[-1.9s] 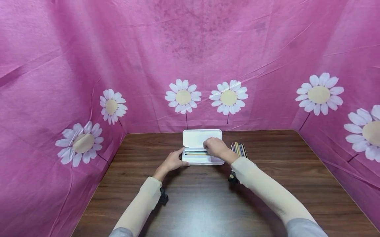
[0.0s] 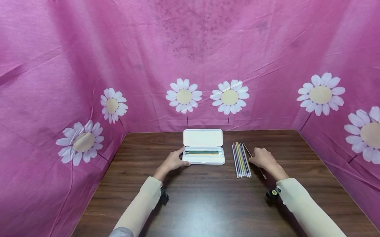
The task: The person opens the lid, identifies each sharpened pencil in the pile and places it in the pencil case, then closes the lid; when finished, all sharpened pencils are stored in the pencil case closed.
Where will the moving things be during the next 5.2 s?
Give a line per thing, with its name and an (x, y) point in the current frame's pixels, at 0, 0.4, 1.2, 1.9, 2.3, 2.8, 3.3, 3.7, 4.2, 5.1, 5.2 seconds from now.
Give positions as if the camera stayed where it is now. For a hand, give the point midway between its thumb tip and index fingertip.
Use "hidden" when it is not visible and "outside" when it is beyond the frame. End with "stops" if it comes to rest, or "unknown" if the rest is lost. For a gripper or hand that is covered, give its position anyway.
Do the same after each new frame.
dark green pencil: (255, 161) (245, 149) (210, 144) (203, 150) stops
right hand: (259, 161) (249, 150) (219, 145) (209, 148) (208, 149) (207, 152) (212, 154) (218, 149) (244, 148) (257, 162) (258, 163)

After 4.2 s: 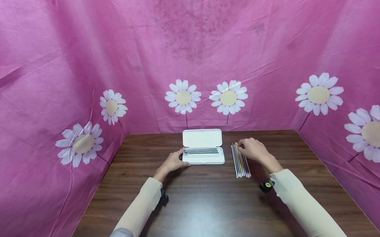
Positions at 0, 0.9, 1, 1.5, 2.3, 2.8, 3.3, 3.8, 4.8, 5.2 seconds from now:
pale yellow pencil: (245, 161) (251, 160) (251, 161) (244, 153) (204, 148) (202, 149) stops
right hand: (243, 149) (257, 163) (257, 163) (250, 156) (220, 152) (212, 150) (209, 149) (211, 148) (248, 150) (250, 160)

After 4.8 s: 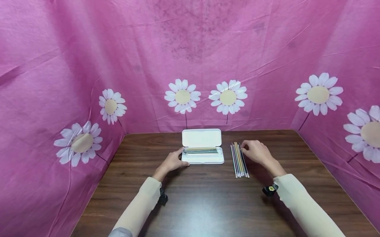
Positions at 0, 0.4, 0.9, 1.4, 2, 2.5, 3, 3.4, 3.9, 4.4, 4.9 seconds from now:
dark blue pencil: (244, 161) (244, 161) (249, 161) (249, 161) (232, 150) (211, 146) (201, 149) stops
right hand: (247, 150) (249, 159) (253, 160) (254, 160) (239, 152) (220, 148) (209, 148) (207, 149) (207, 150) (207, 150) (213, 144)

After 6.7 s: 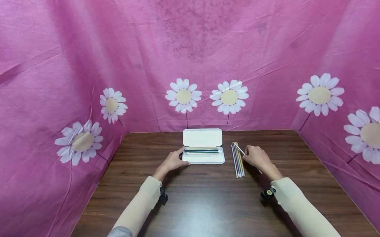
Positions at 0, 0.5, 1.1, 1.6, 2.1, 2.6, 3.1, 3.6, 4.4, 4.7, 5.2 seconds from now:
light green pencil: (248, 159) (231, 149) (203, 149) (201, 150) (201, 150) (201, 150) (201, 150) (201, 150) hidden hidden hidden
yellow pencil: (241, 160) (241, 160) (241, 160) (241, 160) (241, 160) (241, 160) (241, 160) (241, 160) (246, 159) (246, 159) (236, 152)
right hand: (251, 158) (234, 150) (214, 151) (207, 152) (207, 152) (213, 149) (236, 148) (245, 161) (252, 162) (252, 162) (244, 155)

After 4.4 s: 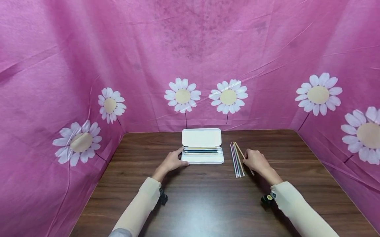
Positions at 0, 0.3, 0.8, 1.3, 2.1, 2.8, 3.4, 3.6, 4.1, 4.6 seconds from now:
yellow pencil: (245, 159) (245, 159) (235, 151) (217, 147) (201, 151) stops
right hand: (251, 161) (250, 162) (243, 155) (229, 151) (210, 152) (211, 153) (226, 145) (235, 147) (245, 158) (248, 161)

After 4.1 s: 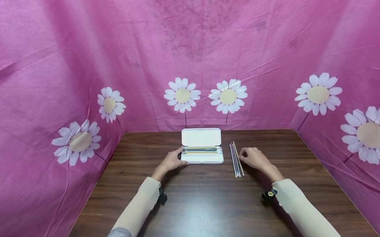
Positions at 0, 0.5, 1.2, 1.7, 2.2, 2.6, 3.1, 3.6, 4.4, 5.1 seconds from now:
yellow pencil: (239, 159) (241, 158) (241, 154) (227, 148) (208, 146) (201, 149) stops
right hand: (245, 158) (248, 161) (249, 158) (235, 152) (220, 149) (214, 152) (209, 153) (209, 153) (218, 149) (242, 159)

